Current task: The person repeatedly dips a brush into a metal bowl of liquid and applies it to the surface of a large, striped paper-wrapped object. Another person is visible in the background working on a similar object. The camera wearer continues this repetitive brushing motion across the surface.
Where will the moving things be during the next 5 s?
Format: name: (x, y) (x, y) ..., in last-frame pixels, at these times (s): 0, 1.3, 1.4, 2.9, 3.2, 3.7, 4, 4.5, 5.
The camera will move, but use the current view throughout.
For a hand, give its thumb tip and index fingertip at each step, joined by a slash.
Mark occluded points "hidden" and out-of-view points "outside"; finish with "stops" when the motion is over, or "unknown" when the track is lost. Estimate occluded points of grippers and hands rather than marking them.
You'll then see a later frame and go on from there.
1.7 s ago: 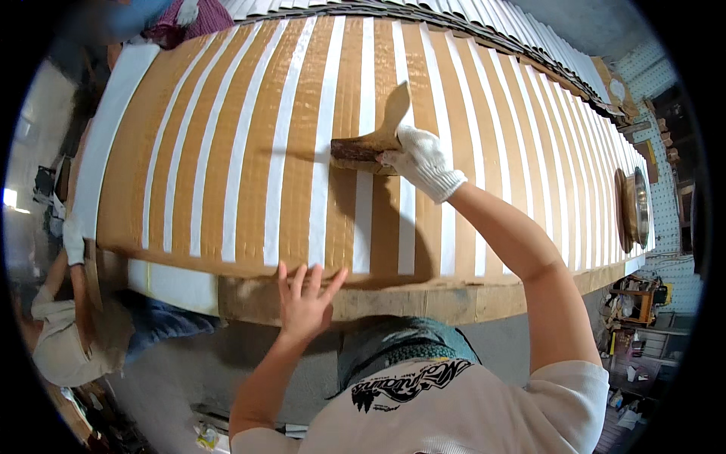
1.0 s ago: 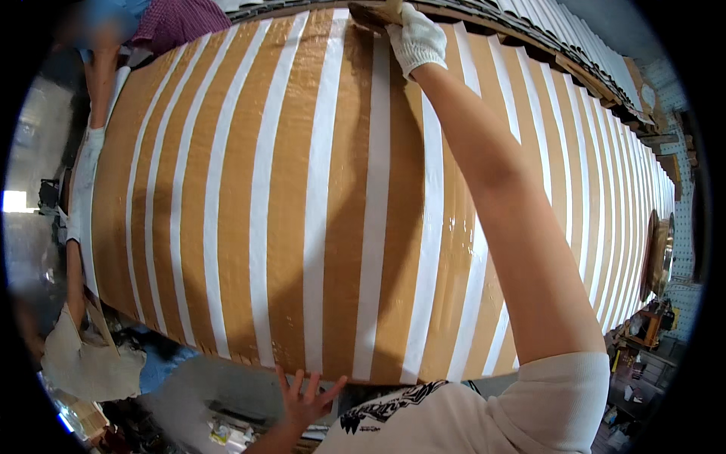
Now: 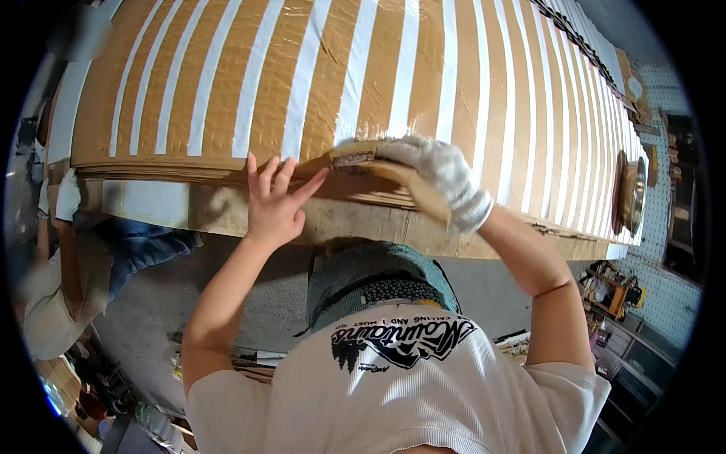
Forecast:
wide wooden-handled brush: (380, 168) (436, 3) outside outside outside outside outside outside (359, 37)
left hand: (294, 203)/(326, 175) (328, 214)/(345, 191) (327, 221)/(343, 198) (337, 225)/(344, 201) (340, 231)/(347, 206) (341, 235)/(347, 209) (336, 231)/(343, 205) (336, 245)/(343, 220) (340, 205)/(355, 187)
right hand: (402, 155)/(382, 136) (450, 14)/(456, 1) outside outside outside outside outside outside (375, 46)/(375, 39)

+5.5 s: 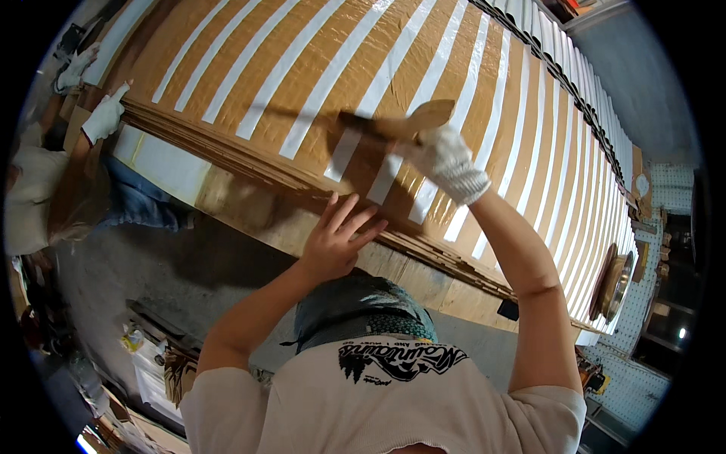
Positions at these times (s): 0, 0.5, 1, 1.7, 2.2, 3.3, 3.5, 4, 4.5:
wide wooden-handled brush: (388, 128) (407, 160) (415, 225) (440, 239) (487, 208) (473, 14) outside (530, 60) outside
left hand: (352, 238)/(379, 218) (300, 196)/(315, 168) (294, 193)/(311, 166) (293, 197)/(307, 164) (307, 206)/(317, 170) (299, 218)/(304, 202) (291, 222)/(296, 208) stops
right hand: (394, 152)/(383, 131) (416, 176)/(407, 149) (425, 220)/(425, 196) (459, 247)/(451, 220) (490, 221)/(490, 211) (469, 11)/(471, 18) outside (527, 42)/(532, 55) outside

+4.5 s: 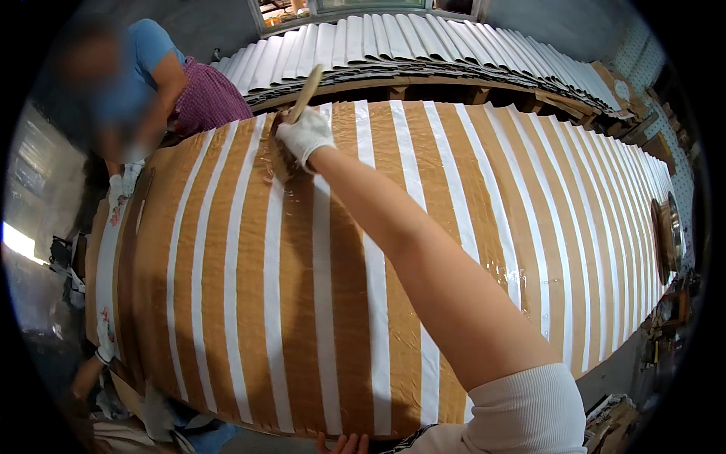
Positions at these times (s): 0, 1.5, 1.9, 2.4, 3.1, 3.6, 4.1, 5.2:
wide wooden-handled brush: (286, 131) (523, 183) (284, 202) (506, 238) (354, 295) (560, 305) (314, 328) (326, 397)
left hand: (364, 444)/(360, 430) (369, 435)/(361, 429) (371, 430)/(371, 428) (361, 424)/(361, 423) (355, 425)/(360, 420) (358, 427)/(358, 418) (298, 426)/(287, 413) (297, 426)/(293, 414)
right hand: (281, 128)/(293, 121) (523, 168)/(527, 172) (287, 212)/(300, 208) (508, 235)/(514, 226) (353, 314)/(370, 285) (560, 305)/(568, 287) (322, 340)/(335, 315) (333, 405)/(339, 378)

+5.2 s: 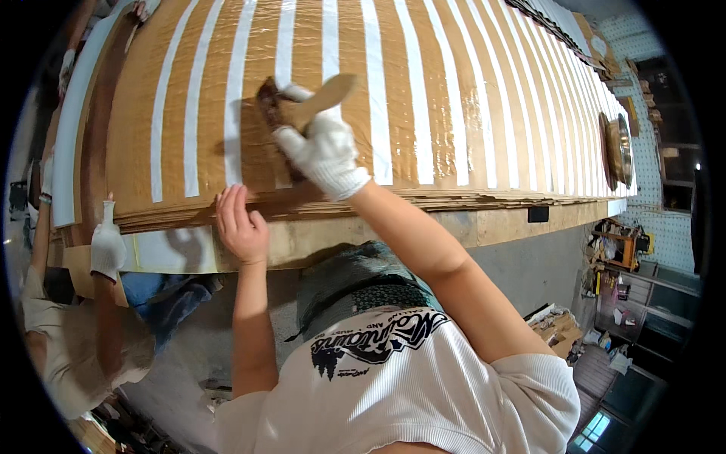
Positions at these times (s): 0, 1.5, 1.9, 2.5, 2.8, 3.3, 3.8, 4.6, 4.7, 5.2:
wide wooden-handled brush: (284, 118) (465, 165) (410, 171) (471, 158) (517, 216) (528, 294) (530, 338) (613, 252) (625, 234) (624, 155)
left hand: (246, 211)/(243, 186) (314, 218)/(312, 183) (299, 223)/(286, 192) (291, 230)/(282, 206) (336, 253)/(340, 245) (447, 281)/(436, 289) (522, 289)/(511, 293) (582, 223)/(578, 225) (580, 212)/(577, 210) (575, 226)/(571, 222)
right hand: (290, 129)/(299, 90) (467, 177)/(461, 158) (412, 184)/(401, 163) (476, 181)/(478, 165) (536, 222)/(526, 207) (536, 301)/(531, 292) (534, 345)/(530, 339) (618, 258)/(614, 254) (629, 241)/(626, 236) (626, 156)/(626, 149)

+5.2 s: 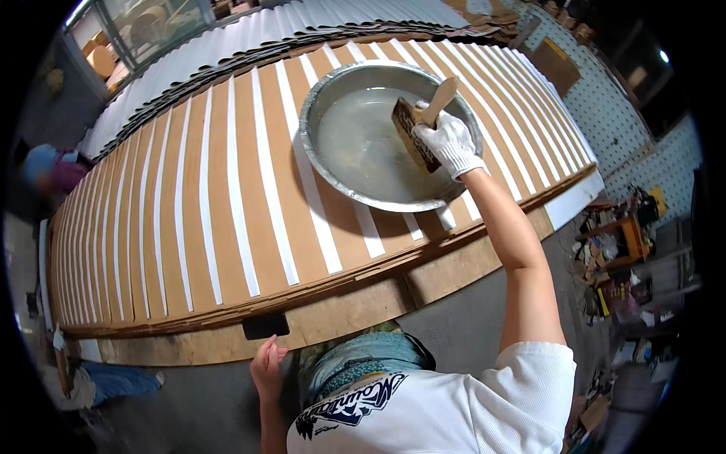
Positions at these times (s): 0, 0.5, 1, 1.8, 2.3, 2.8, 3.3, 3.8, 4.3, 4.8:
wide wooden-handled brush: (420, 127) (440, 109) (369, 89) (103, 245) (91, 257) (100, 209) (111, 149) (98, 266) (96, 283) (103, 300)
left hand: (270, 344)/(275, 336) (279, 396)/(293, 397) outside/(258, 450) (163, 422)/(153, 415) (112, 339)/(104, 325) (121, 334)/(118, 325) (134, 352)/(126, 340) (119, 331)/(119, 325) (115, 336)/(106, 322) (110, 333)/(103, 318)
right hand: (418, 126)/(424, 109) (444, 95)/(445, 95) (372, 73)/(364, 74) (96, 240)/(104, 233) (91, 256)/(93, 247) (101, 212)/(102, 203) (114, 153)/(114, 143) (101, 260)/(95, 257) (97, 284)/(93, 276) (103, 301)/(101, 293)

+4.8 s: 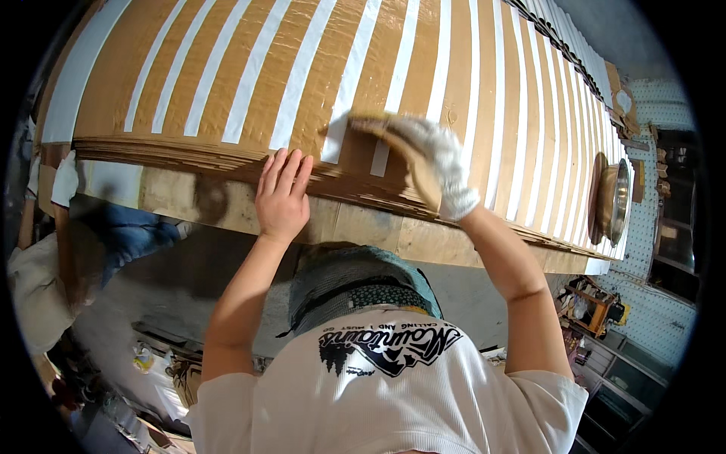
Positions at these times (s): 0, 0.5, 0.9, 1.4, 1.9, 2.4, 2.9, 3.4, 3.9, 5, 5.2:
wide wooden-handled brush: (392, 138) (431, 161) (448, 64) outside (448, 52) (470, 148) (451, 156) (466, 102) outside outside outside
left hand: (297, 186)/(310, 157) (344, 206)/(374, 184) (351, 205)/(367, 191) (341, 239)/(354, 223) (344, 209)/(356, 198) (337, 198)/(371, 178) (336, 201)/(373, 179) (339, 205)/(370, 185) (339, 234)/(349, 216) (337, 246)/(354, 231) (337, 246)/(352, 231)
right hand: (400, 143)/(394, 125) (435, 162)/(436, 140) (457, 75)/(470, 69) outside (457, 55)/(447, 41) (472, 154)/(466, 141) (457, 164)/(449, 149) (472, 120)/(477, 105) (465, 1)/outside outside outside

